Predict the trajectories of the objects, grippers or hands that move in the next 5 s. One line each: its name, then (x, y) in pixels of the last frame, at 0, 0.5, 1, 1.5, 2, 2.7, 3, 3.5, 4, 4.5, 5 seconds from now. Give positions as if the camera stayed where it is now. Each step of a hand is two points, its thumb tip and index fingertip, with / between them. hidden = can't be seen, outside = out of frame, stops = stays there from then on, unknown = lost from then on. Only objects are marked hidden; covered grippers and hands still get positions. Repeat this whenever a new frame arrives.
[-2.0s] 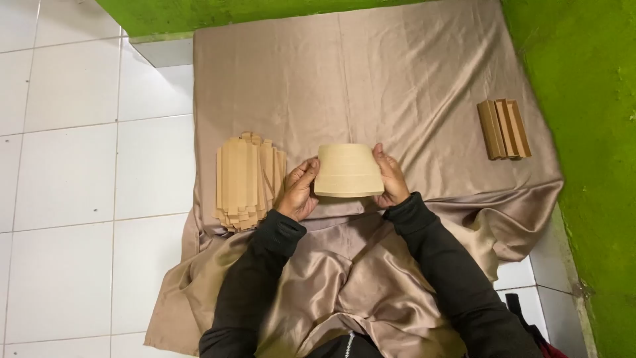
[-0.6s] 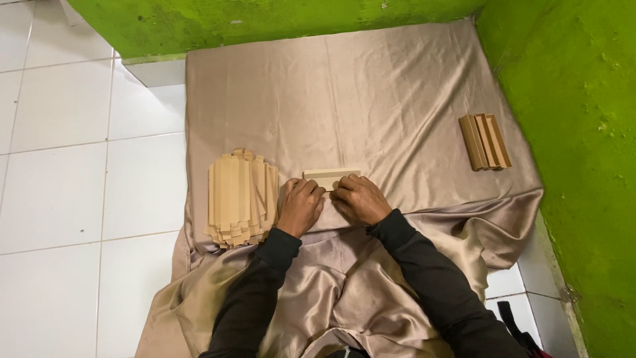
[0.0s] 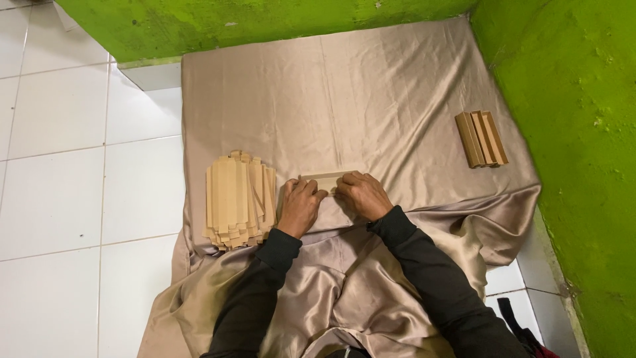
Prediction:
tan cardboard box blank: (329, 183) (329, 182) (323, 186) (326, 198) (333, 170) (332, 176) (333, 173) (331, 174) stops
left hand: (322, 195)/(325, 196) (324, 205)/(325, 195) (300, 187)/(303, 183) (319, 189)/(320, 176) (334, 197)/(322, 181) (313, 189)/(319, 188) (317, 191)/(319, 187) (313, 191)/(314, 177) (302, 184)/(308, 180) (315, 186)/(309, 178) (305, 185)/(307, 184)
right hand: (337, 193)/(341, 192) (335, 208)/(338, 202) (327, 224)/(326, 207) (332, 196)/(335, 169) (346, 184)/(352, 184) (344, 186)/(343, 186) (345, 184)/(344, 187) (353, 189)/(350, 171) (347, 188)/(345, 177) (347, 182)/(350, 183) (350, 177)/(353, 177)

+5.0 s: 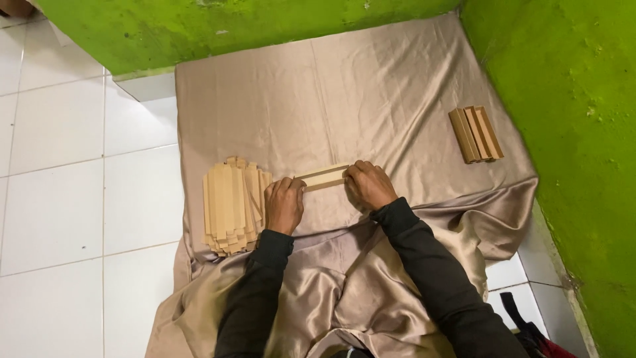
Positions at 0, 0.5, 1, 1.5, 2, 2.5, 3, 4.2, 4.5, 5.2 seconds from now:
tan cardboard box blank: (324, 178) (322, 178) (324, 180) (327, 194) (329, 177) (323, 180) (324, 179) (327, 182) (329, 183) (336, 182)
left hand: (302, 189)/(304, 187) (311, 194)/(310, 193) (329, 203)/(317, 186) (325, 200)/(329, 182) (309, 189)/(312, 187) (302, 188)/(307, 186) (312, 187)/(311, 186) (307, 188)/(311, 186) (310, 192)/(311, 188) (325, 191)/(320, 192)
right hand: (346, 179)/(349, 178) (337, 179)/(342, 180) (332, 198)/(335, 190) (334, 204)/(336, 201) (341, 182)/(338, 181) (340, 179)/(340, 180) (340, 182)/(341, 182) (342, 180)/(343, 183) (348, 181)/(346, 180) (360, 182)/(362, 178)

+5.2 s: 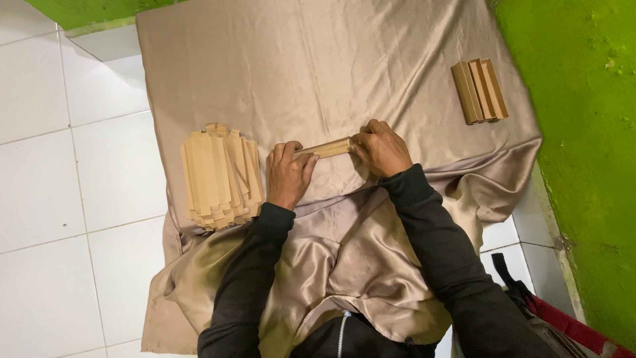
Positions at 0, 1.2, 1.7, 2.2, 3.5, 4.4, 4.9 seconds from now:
tan cardboard box blank: (327, 149) (313, 146) (312, 148) (316, 165) (316, 165) (317, 166) (312, 160)
left hand: (315, 159)/(310, 160) (295, 171)/(302, 151) (304, 173)/(307, 159) (312, 195)/(309, 167) (315, 196)/(310, 156) (312, 173)/(304, 146) (309, 192)/(304, 146)
right hand: (353, 148)/(355, 144) (321, 182)/(322, 162) (320, 185)/(321, 160) (331, 191)/(315, 154) (330, 196)/(319, 152) (324, 213)/(306, 151) (319, 197)/(314, 167)

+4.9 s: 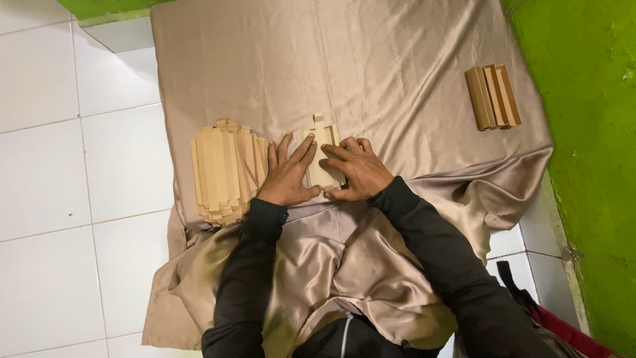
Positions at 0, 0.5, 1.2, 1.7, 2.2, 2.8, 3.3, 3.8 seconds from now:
left hand: (318, 191)/(315, 144) (322, 190)/(316, 144) (325, 185)/(317, 145) (325, 188)/(319, 150) (325, 187)/(319, 149) (326, 187)/(323, 139) (332, 167)/(302, 135) (319, 158)/(303, 154)
right hand: (328, 196)/(324, 166) (328, 189)/(335, 176) (327, 178)/(326, 151) (327, 147)/(329, 119) (327, 137)/(328, 133) (335, 171)/(327, 152) (343, 171)/(340, 167) (344, 157)/(346, 146)

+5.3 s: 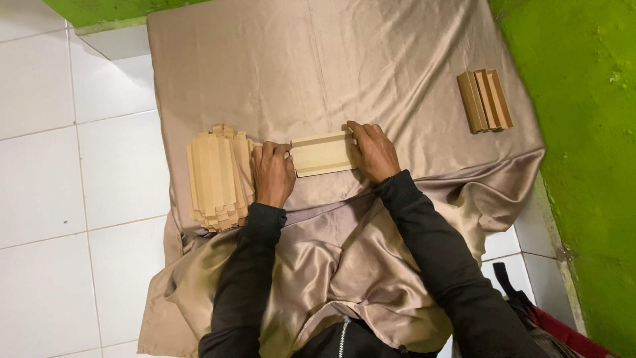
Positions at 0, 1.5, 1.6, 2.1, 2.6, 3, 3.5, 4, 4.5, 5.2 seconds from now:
tan cardboard box blank: (323, 154) (323, 163) (323, 164) (322, 163) (320, 151) (320, 148) (318, 149) (318, 149) (317, 147) (319, 142)
left hand: (289, 161)/(289, 149) (297, 158)/(305, 156) (300, 159)/(306, 157) (306, 166)/(302, 159) (311, 163)/(313, 160) (296, 158)/(303, 155) (298, 160)/(304, 159) (314, 171)/(310, 155) (315, 176)/(309, 154) (330, 167)/(313, 151)
right hand: (354, 149)/(349, 125) (343, 150)/(340, 150) (341, 150)/(339, 152) (338, 161)/(342, 149) (340, 144)/(340, 135) (342, 149)/(340, 147) (335, 152)/(340, 155) (330, 170)/(326, 154) (337, 169)/(339, 163) (336, 162)/(328, 141)

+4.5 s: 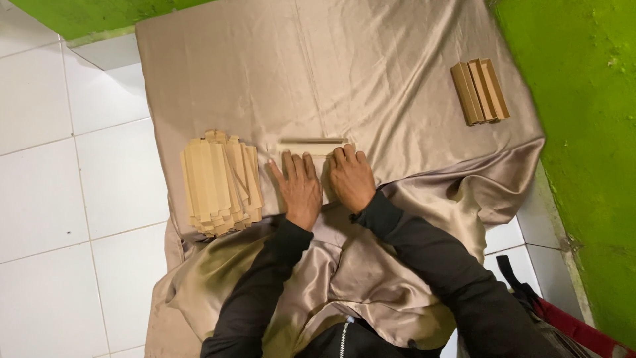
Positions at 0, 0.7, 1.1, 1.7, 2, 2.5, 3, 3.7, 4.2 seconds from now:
tan cardboard box blank: (313, 147) (314, 142) (325, 160) (315, 149) (318, 147) (319, 146) (317, 148) (317, 166) (311, 161)
left hand: (312, 177)/(305, 155) (326, 167)/(308, 151) (310, 177)/(322, 157) (301, 163)/(308, 156) (307, 164)/(307, 156) (315, 178)/(302, 162) (304, 165)/(303, 162) (317, 173)/(304, 157) (318, 169)/(278, 140)
right hand: (333, 168)/(335, 162) (332, 162)/(323, 141) (339, 164)/(332, 152) (333, 153)/(329, 151) (329, 159)/(322, 156) (342, 162)/(339, 153) (334, 161)/(334, 156) (324, 160)/(323, 156) (328, 158)/(317, 150)

